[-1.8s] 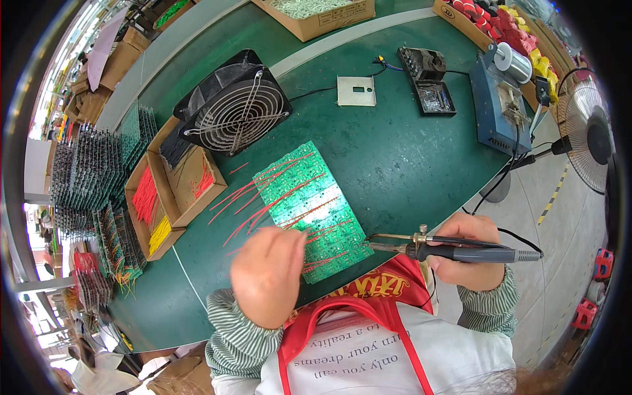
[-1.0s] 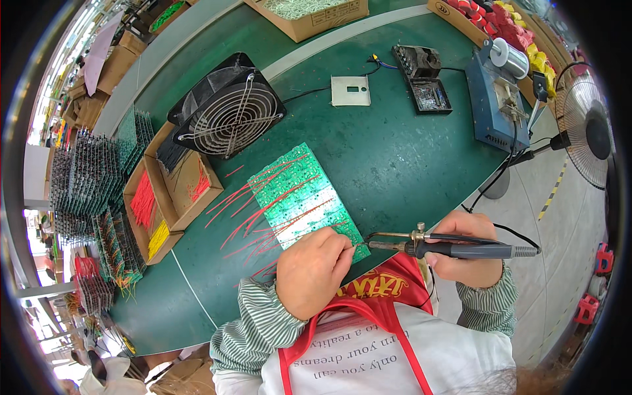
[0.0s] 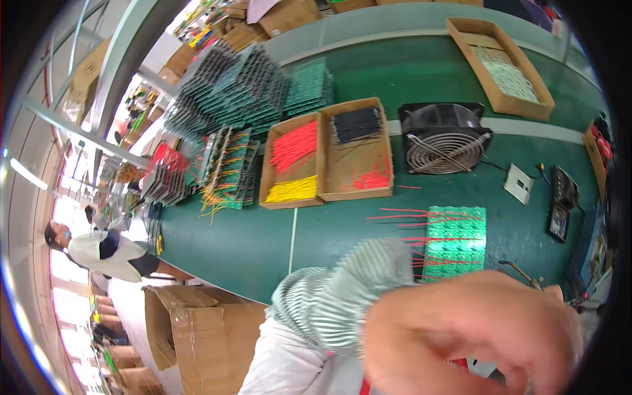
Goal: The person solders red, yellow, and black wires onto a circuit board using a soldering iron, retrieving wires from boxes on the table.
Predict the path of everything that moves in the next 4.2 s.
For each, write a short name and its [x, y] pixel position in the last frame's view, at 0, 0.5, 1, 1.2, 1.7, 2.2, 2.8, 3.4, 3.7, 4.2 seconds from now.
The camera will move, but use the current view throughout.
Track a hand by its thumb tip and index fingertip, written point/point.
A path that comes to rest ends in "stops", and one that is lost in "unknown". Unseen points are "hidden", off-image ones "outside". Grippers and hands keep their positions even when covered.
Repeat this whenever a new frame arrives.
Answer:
grey soldering iron with solder feeder: [538, 285] [535, 290] [531, 282] [532, 282] [532, 282] [533, 286] [519, 275] [508, 262] [501, 255] [498, 252]
bunch of yellow wires: hidden hidden hidden [297, 188] [297, 174] [251, 166] [370, 203] [412, 217] [412, 215] hidden
right hand: [532, 298]/[537, 297] [529, 286]/[535, 284] [522, 279]/[528, 273] [522, 279]/[529, 273] [522, 281]/[528, 274] [523, 282]/[530, 278] [504, 273]/[513, 265] [489, 256]/[496, 249] [481, 250]/[488, 243] [478, 247]/[486, 240]

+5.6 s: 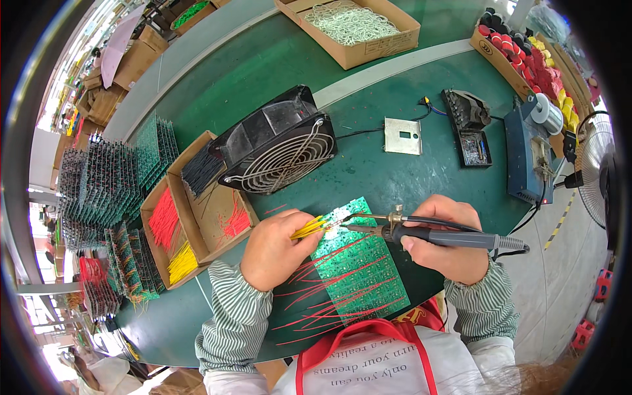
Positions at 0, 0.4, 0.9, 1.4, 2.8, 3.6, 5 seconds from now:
grey soldering iron with solder feeder: [433, 236] [446, 235] [441, 232] [457, 231] [462, 228] [425, 279] [435, 268]
bunch of yellow wires: [308, 228] [285, 214] [328, 221] [288, 198] [346, 211] [305, 264] [326, 253]
left hand: [320, 235]/[314, 229] [283, 220]/[277, 211] [338, 228]/[331, 221] [289, 204]/[283, 198] [352, 220]/[345, 212] [315, 267]/[306, 261] [334, 258]/[327, 252]
right hand: [406, 242]/[413, 228] [421, 241]/[426, 228] [416, 236]/[422, 226] [433, 237]/[438, 225] [439, 233]/[444, 222] [399, 282]/[408, 272] [411, 271]/[419, 260]

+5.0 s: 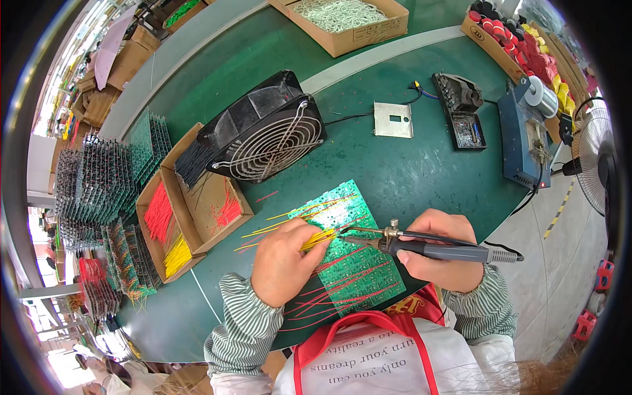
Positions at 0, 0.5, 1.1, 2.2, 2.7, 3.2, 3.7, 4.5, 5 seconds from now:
grey soldering iron with solder feeder: [429, 250] [443, 251] [444, 245] [462, 237] [456, 272] [418, 283] [426, 280] [436, 274] [451, 274]
bunch of yellow wires: [317, 239] [245, 219] [334, 229] [353, 220] [275, 244] [310, 271] [305, 271] [333, 259] [290, 242]
left hand: [325, 244]/[318, 237] [263, 226]/[257, 220] [341, 235]/[333, 229] [358, 226]/[353, 219] [286, 250]/[281, 243] [320, 274]/[311, 268] [307, 272]/[299, 267] [336, 265]/[329, 258] [295, 251]/[288, 247]
right hand: [404, 254]/[411, 242] [417, 254]/[426, 241] [419, 249]/[427, 236] [440, 241]/[445, 228] [431, 277]/[442, 263] [396, 290]/[402, 276] [402, 285]/[411, 273] [413, 279]/[422, 266] [429, 277]/[438, 266]

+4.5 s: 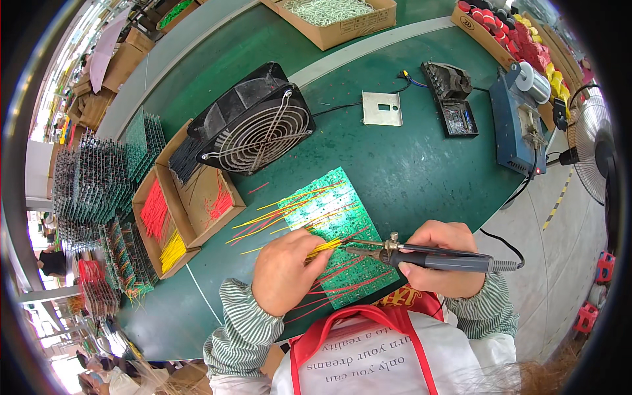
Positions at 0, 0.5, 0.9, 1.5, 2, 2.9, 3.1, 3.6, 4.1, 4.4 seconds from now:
grey soldering iron with solder feeder: [429, 260] [444, 259] [447, 254] [460, 255] [460, 248] [432, 293] [423, 292] [418, 290] [434, 289] [440, 285]
bunch of yellow wires: [324, 248] [280, 231] [339, 239] [265, 208] [356, 231] [313, 284] [311, 280] [313, 279] [234, 258] [327, 273]
left hand: [327, 254]/[321, 247] [285, 239]/[278, 235] [343, 245]/[335, 240] [282, 219]/[274, 216] [358, 237]/[351, 233] [316, 289]/[312, 285] [316, 283]/[310, 279] [319, 284]/[312, 280] [268, 272]/[260, 271] [334, 277]/[328, 271]
right hand: [405, 265]/[413, 252] [421, 264]/[431, 252] [424, 257]/[434, 246] [437, 257]/[447, 246] [440, 251]/[447, 238] [410, 300]/[420, 289] [401, 298]/[409, 287] [396, 296]/[404, 286] [410, 294]/[419, 284] [418, 290]/[427, 278]

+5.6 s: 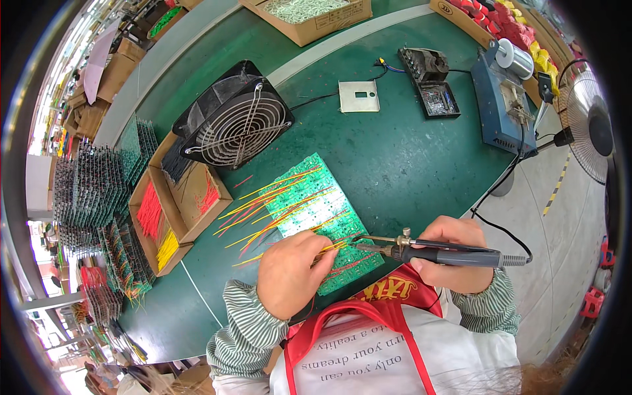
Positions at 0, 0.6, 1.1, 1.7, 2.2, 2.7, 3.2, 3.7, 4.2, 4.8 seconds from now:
grey soldering iron with solder feeder: [438, 256] [457, 253] [455, 247] [454, 274] [447, 276] [446, 285] [417, 295] [414, 292] [437, 284] [442, 279]
bunch of yellow wires: [333, 248] [309, 232] [348, 239] [287, 265] [229, 251] [234, 271] [309, 288] [310, 289] [330, 281] [327, 280]
left hand: [333, 254]/[326, 250] [303, 238]/[299, 233] [350, 245]/[343, 240] [277, 269]/[274, 262] [234, 253]/[228, 246] [232, 280]/[239, 276] [316, 291]/[311, 287] [318, 290]/[311, 287] [330, 282]/[327, 279] [328, 282]/[323, 279]
right hand: [416, 262]/[426, 248] [433, 257]/[444, 246] [433, 251]/[442, 241] [429, 279]/[441, 266] [422, 282]/[432, 270] [421, 290]/[431, 277] [395, 300]/[404, 291] [393, 302]/[400, 290] [411, 290]/[422, 280] [418, 286]/[427, 274]

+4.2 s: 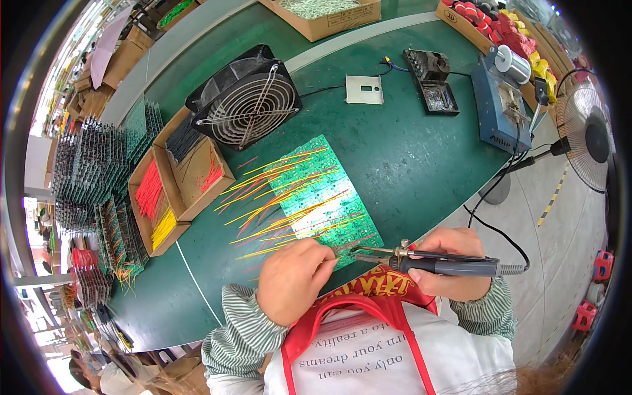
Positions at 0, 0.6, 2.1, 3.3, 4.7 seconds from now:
grey soldering iron with solder feeder: [437, 266] [443, 260] [452, 239] [447, 257] [470, 243]
few yellow wires: hidden hidden [156, 204] [347, 252] [367, 243]
left hand: [330, 263]/[327, 259] [327, 264]/[322, 261] [154, 209]/[153, 205] [343, 258]/[335, 255] [358, 250]/[353, 246]
right hand: [412, 271]/[423, 260] [419, 267]/[428, 254] [430, 250]/[437, 237] [428, 263]/[435, 252] [447, 247]/[455, 236]

